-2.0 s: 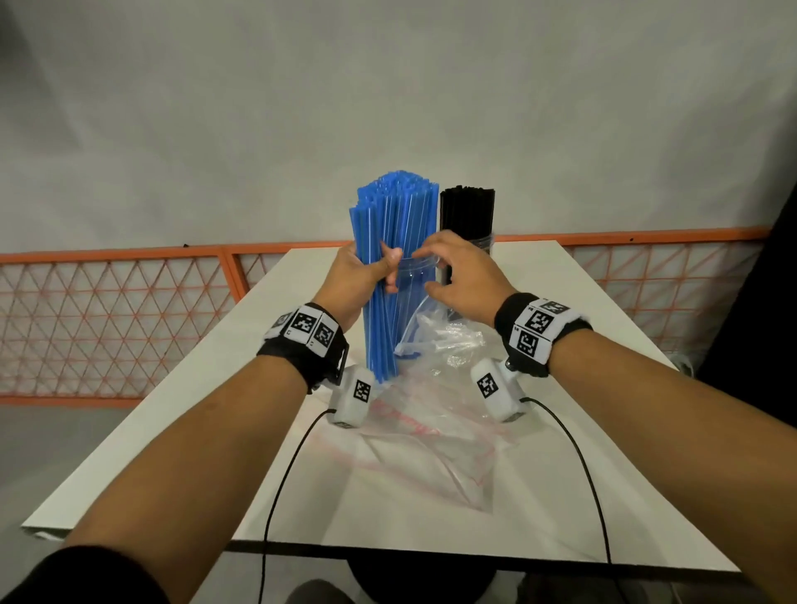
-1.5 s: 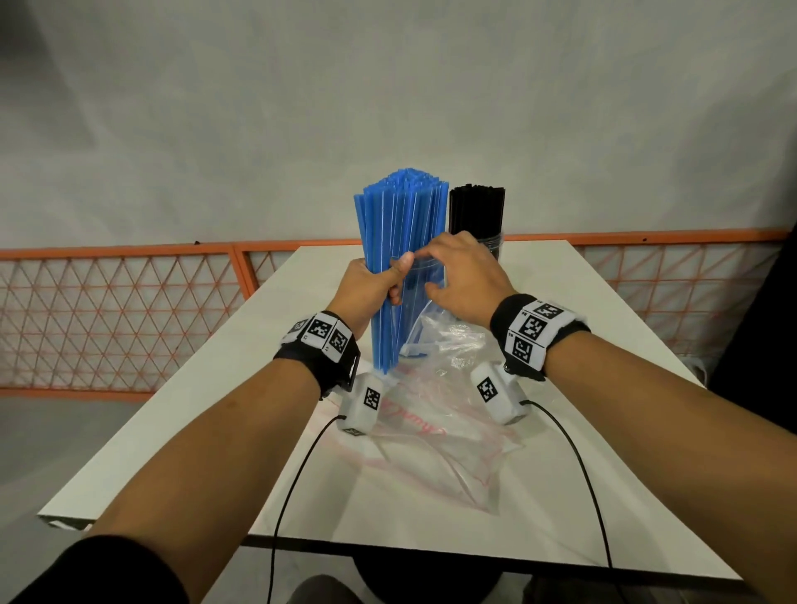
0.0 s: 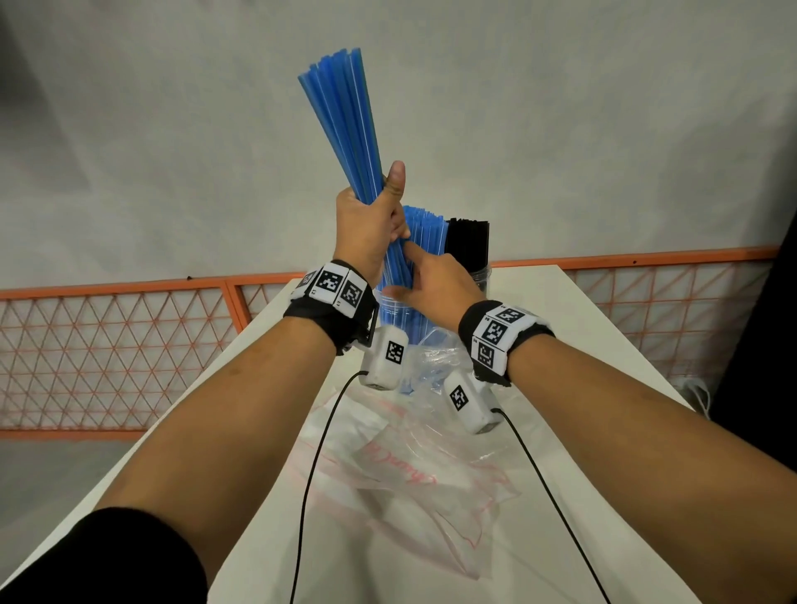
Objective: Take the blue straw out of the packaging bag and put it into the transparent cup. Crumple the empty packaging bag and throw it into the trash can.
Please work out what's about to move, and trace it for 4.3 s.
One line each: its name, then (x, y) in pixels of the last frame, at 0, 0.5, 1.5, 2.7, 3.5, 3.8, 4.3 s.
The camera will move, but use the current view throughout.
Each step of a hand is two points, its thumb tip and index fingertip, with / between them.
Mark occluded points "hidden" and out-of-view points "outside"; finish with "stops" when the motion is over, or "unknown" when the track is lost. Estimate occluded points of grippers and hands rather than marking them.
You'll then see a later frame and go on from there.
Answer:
bundle of blue straws: (370, 178) (368, 179) (389, 203) (399, 268) hidden hidden hidden
clear plastic packaging bag with pink print: (413, 458) (413, 458) (413, 458) (413, 458) (413, 458) (413, 458) (421, 477)
left hand: (402, 165)/(386, 193) (399, 167)/(387, 199) (424, 199)/(412, 224) (418, 202)/(414, 157) (429, 217)/(418, 191) (432, 217)/(424, 196) (413, 249)/(419, 255)
right hand: (383, 285)/(397, 253) (378, 291)/(395, 260) (393, 292)/(403, 271) (407, 293)/(419, 265) (412, 284)/(419, 264) (428, 324)/(446, 303) (462, 476)/(433, 421)

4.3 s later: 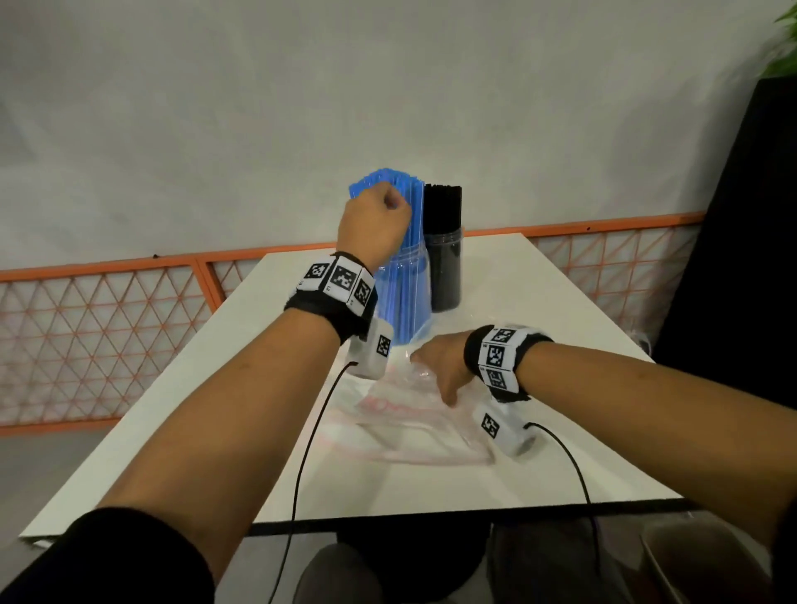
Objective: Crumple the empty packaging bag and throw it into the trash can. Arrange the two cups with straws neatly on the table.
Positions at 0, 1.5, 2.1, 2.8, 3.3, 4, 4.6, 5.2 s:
clear plastic packaging bag with pink print: (411, 411) (713, 281) outside (745, 544) (694, 580) (710, 585) (744, 596) hidden
left hand: (397, 206)/(403, 212) (722, 313)/(690, 250) outside (763, 571)/(731, 548) (711, 594)/(697, 591) outside (747, 314)/(729, 286) (412, 223)/(362, 208)
right hand: (446, 405)/(419, 365) (701, 284)/(697, 241) outside (766, 552)/(770, 534) (719, 597)/(707, 584) outside (709, 341)/(692, 314) (437, 236)/(468, 206)

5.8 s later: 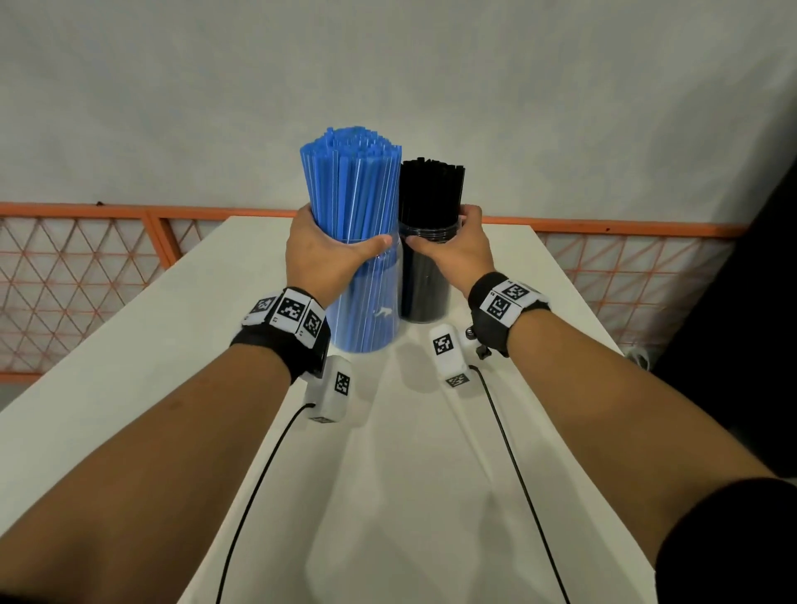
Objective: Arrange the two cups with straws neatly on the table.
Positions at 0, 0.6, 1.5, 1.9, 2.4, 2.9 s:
transparent cup with blue straws: (359, 249) (357, 256) (423, 240) (430, 231) (434, 225) (435, 223)
transparent cup with black straws: (428, 242) (492, 261) (501, 249) (503, 242) (505, 236) (506, 236)
left hand: (390, 234)/(337, 204) (385, 244)/(334, 210) (448, 229)/(402, 200) (451, 221)/(410, 195) (456, 216)/(418, 190) (453, 215)/(400, 190)
right hand: (409, 238)/(448, 209) (479, 260)/(511, 228) (489, 248)/(519, 217) (490, 242)/(520, 210) (493, 235)/(525, 206) (511, 224)/(572, 194)

